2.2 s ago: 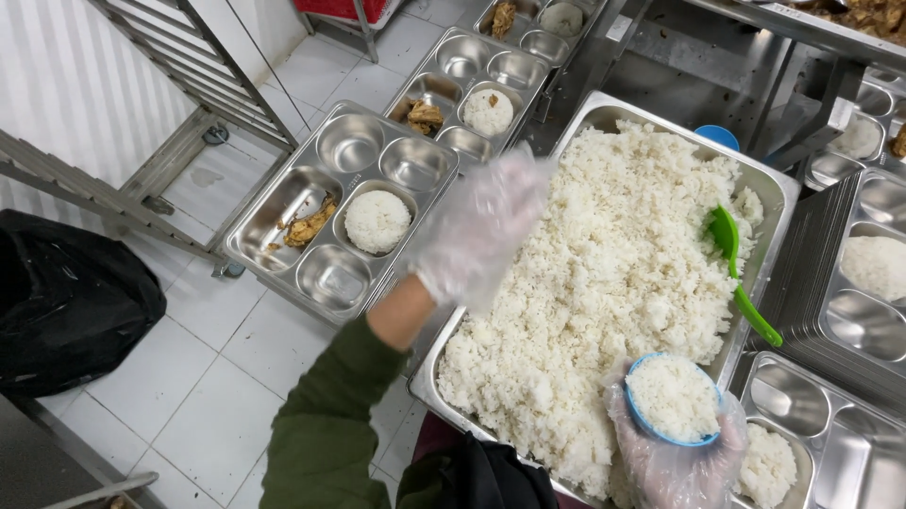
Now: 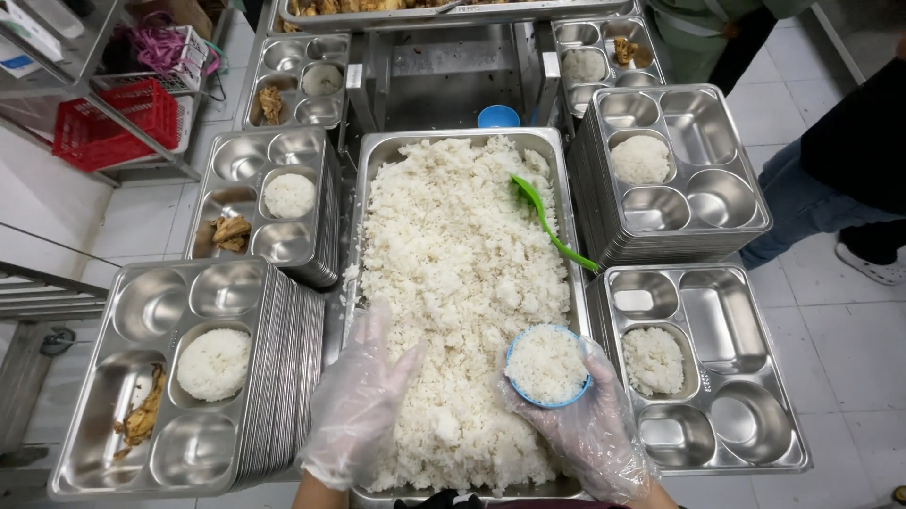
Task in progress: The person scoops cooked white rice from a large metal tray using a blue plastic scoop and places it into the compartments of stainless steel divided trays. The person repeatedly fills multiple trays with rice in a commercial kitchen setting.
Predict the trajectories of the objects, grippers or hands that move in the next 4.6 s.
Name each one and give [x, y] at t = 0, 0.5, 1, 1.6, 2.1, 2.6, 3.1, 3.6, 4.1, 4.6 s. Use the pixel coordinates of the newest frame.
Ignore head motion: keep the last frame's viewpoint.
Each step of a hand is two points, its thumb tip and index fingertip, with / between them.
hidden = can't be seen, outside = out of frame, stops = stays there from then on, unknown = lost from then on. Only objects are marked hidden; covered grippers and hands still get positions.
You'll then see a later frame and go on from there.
left hand: [410, 334]/[384, 298] [398, 228]/[381, 245] [423, 254]/[401, 242] [468, 214]/[434, 173] [434, 147]/[410, 170] [468, 224]/[445, 233] [412, 283]/[450, 221] [427, 178]/[427, 181] [468, 286]/[475, 293] [481, 475]/[431, 385]

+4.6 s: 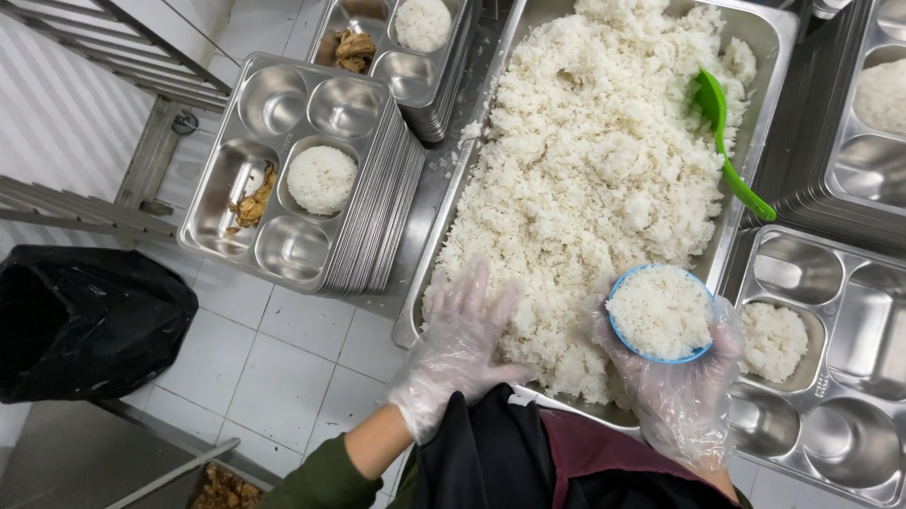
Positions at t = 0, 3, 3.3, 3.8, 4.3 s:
blue plastic bowl scoop: [661, 314] [670, 318] [640, 312] [621, 324] [635, 296]
left hand: [539, 374]/[516, 274] [572, 248]/[594, 173] [554, 267]/[576, 203] [537, 313]/[570, 275] [529, 279]/[555, 238]
right hand: [715, 316]/[676, 275] [739, 328]/[692, 279] [698, 323]/[666, 278] [680, 347]/[641, 289] [693, 316]/[659, 252]

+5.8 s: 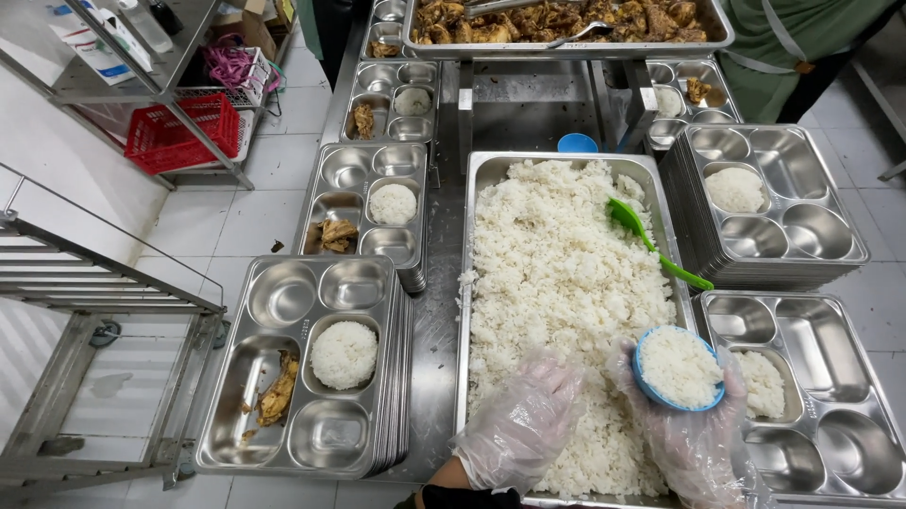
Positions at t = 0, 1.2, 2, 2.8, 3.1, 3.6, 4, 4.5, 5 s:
left hand: [539, 379]/[547, 348] [534, 380]/[535, 345] [572, 403]/[575, 353] [560, 399]/[561, 349] [558, 399]/[555, 349] [568, 401]/[563, 350] stops
right hand: [723, 354]/[658, 334] [717, 350]/[662, 328] [726, 346]/[662, 328] [734, 347]/[680, 325] [727, 349]/[670, 322] [716, 351]/[667, 329] [721, 344]/[656, 328] [723, 346]/[663, 326] [718, 349]/[670, 326]

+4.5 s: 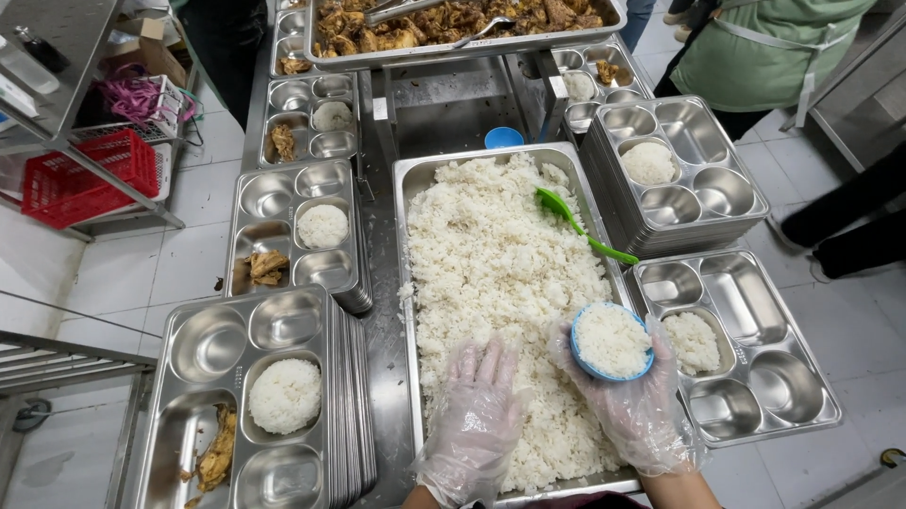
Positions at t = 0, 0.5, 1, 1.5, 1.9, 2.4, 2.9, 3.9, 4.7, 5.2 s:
blue plastic bowl scoop: [613, 342] [612, 343] [615, 347] [611, 354] [606, 360] [605, 354] [624, 355] [616, 348] [621, 352] [626, 352]
right hand: [654, 321]/[600, 310] [649, 326]/[605, 309] [653, 320]/[613, 311] [658, 329]/[591, 316] [662, 341]/[598, 320] [663, 344]/[599, 317] [682, 351]/[592, 324] [670, 348]/[611, 313] [674, 350]/[618, 315] [681, 352]/[634, 318]

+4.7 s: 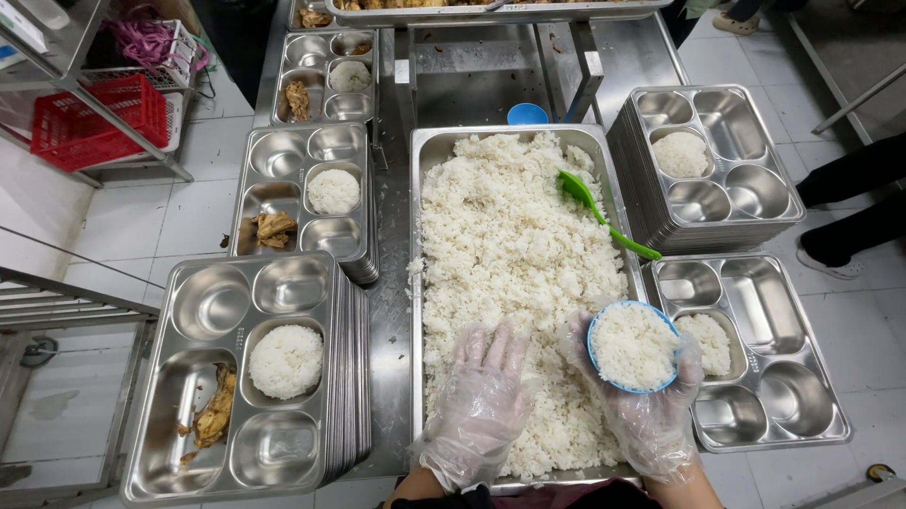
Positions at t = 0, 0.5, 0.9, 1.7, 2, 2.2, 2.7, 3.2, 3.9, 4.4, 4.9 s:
blue plastic bowl scoop: [634, 348] [639, 348] [642, 345] [628, 342] [634, 343] [632, 342] [632, 343] [645, 336] [727, 383] [751, 183] [648, 156]
left hand: [540, 386]/[521, 332] [535, 386]/[520, 336] [539, 385]/[523, 332] [542, 388]/[523, 334] [545, 390]/[523, 334] [544, 387]/[523, 333] [544, 386]/[525, 333] [542, 387]/[528, 336] [510, 374]/[514, 330] [510, 424]/[493, 337] [505, 392]/[545, 350]
right hand: [692, 351]/[634, 309] [699, 354]/[650, 313] [705, 347]/[649, 306] [684, 334]/[622, 301] [688, 343]/[630, 303] [690, 342]/[629, 305] [690, 336]/[614, 306] [708, 349]/[636, 301] [795, 394]/[698, 334] [749, 178]/[755, 147] [629, 187]/[632, 133]

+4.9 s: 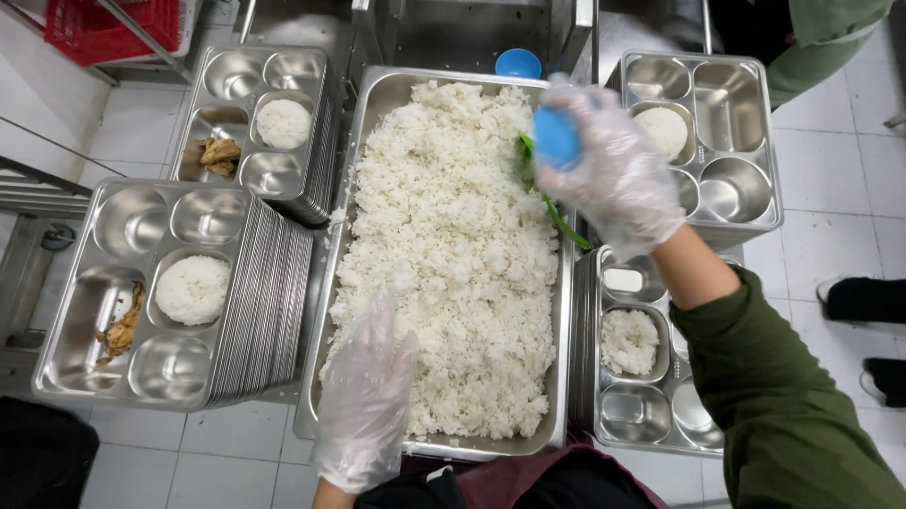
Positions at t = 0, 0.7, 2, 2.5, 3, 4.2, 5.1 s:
blue plastic bowl scoop: [558, 137] [452, 268] [517, 240] [621, 98] [424, 250] [467, 325] [470, 128]
left hand: [361, 361]/[408, 327] [438, 345]/[416, 269] [395, 272]/[400, 219] [331, 313]/[311, 254] [422, 306]/[386, 251] [450, 278]/[451, 229] [383, 295]/[369, 256]
right hand: [532, 170]/[546, 109] [424, 269]/[428, 247] [554, 217]/[534, 200] [589, 125]/[614, 75] [411, 261]/[405, 233] [476, 291]/[464, 261] [458, 142]/[463, 97]

